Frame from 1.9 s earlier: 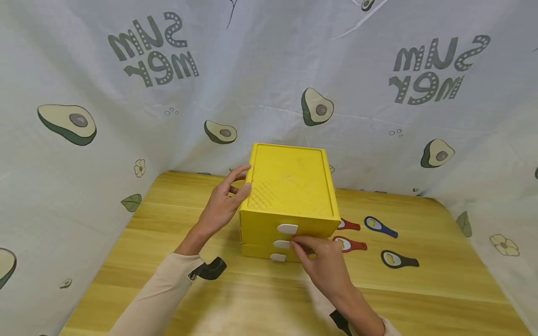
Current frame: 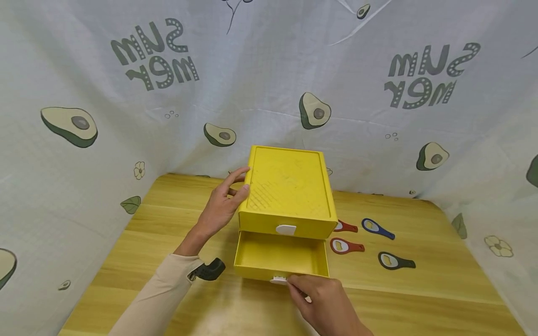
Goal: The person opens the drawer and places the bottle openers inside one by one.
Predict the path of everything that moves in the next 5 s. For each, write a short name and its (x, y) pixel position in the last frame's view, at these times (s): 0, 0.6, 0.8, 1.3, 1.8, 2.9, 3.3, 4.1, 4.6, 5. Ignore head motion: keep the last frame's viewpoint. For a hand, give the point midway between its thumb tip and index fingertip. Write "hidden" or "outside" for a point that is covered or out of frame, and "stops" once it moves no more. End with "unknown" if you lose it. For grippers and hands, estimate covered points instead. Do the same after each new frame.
yellow plastic drawer with white handle: (282, 258) (282, 265) (280, 269) (280, 274) stops
right hand: (296, 288) (295, 305) (294, 313) (304, 331) (295, 327) (348, 268) (365, 258) (408, 264) stops

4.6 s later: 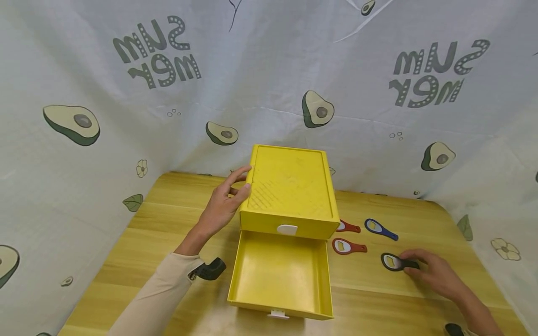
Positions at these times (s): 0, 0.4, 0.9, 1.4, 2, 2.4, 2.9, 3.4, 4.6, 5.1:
black bottle opener: (398, 263) (398, 263) (396, 261) (394, 260) (377, 254) (359, 262) (324, 269) (290, 267) (262, 279) (262, 279)
right hand: (414, 267) (413, 268) (413, 270) (411, 269) (394, 264) (377, 272) (341, 278) (305, 277) (275, 288) (297, 278)

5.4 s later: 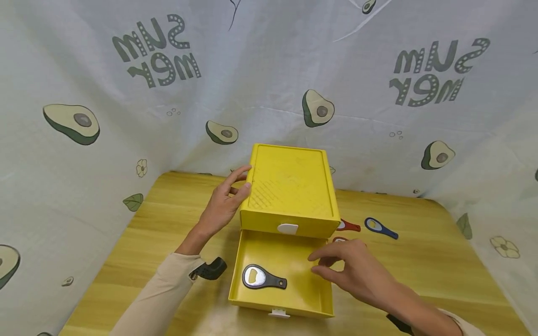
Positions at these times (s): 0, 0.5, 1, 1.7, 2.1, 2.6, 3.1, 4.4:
red bottle opener: (342, 240) (342, 240) (342, 240) (349, 246) (350, 246) (353, 246) (356, 244) (339, 258)
right hand: (321, 270) (352, 254) (371, 240) (367, 249) (367, 252) (370, 253) (373, 253) (359, 271)

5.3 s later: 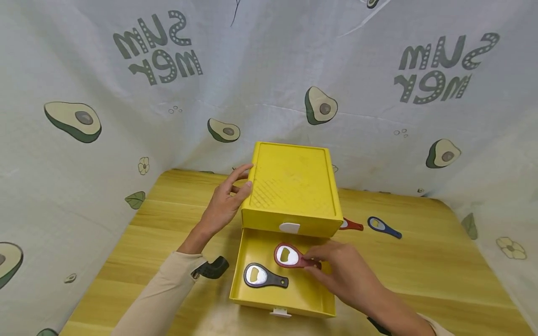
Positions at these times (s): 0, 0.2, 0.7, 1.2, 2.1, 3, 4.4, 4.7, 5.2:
yellow plastic drawer with white handle: (283, 273) (283, 273) (283, 273) (283, 273) (284, 272) (285, 251) (282, 241) stops
right hand: (314, 269) (311, 269) (314, 268) (315, 314) (295, 326) (299, 273) (301, 247) (304, 257) (298, 261)

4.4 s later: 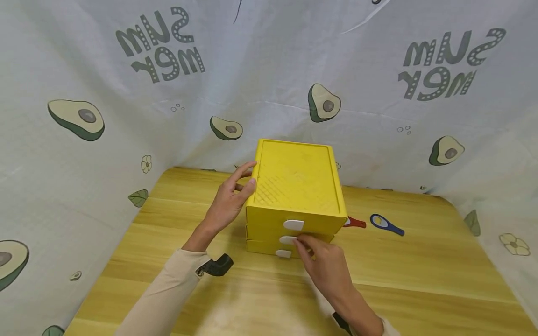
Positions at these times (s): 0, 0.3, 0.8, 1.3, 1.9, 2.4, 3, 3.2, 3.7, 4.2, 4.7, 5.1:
yellow plastic drawer with white handle: (282, 251) (282, 251) (282, 251) (283, 252) (283, 251) (284, 255) (285, 262) (285, 264) (284, 268) stops
right hand: (305, 245) (308, 255) (302, 258) (299, 259) (300, 260) (300, 271) (299, 287) (299, 293) (298, 304) (296, 311) (300, 309) (312, 300)

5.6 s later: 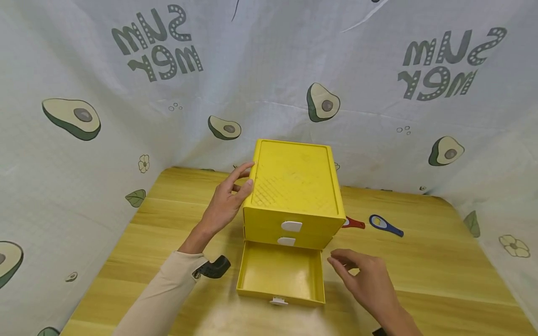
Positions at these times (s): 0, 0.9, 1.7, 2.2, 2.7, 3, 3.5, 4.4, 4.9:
red bottle opener: (351, 223) (351, 223) (348, 223) (349, 228) (351, 233) (355, 233) (357, 239) (330, 269) (303, 271)
right hand: (340, 262) (359, 230) (362, 230) (362, 233) (365, 240) (371, 243) (375, 252) (349, 283) (320, 284)

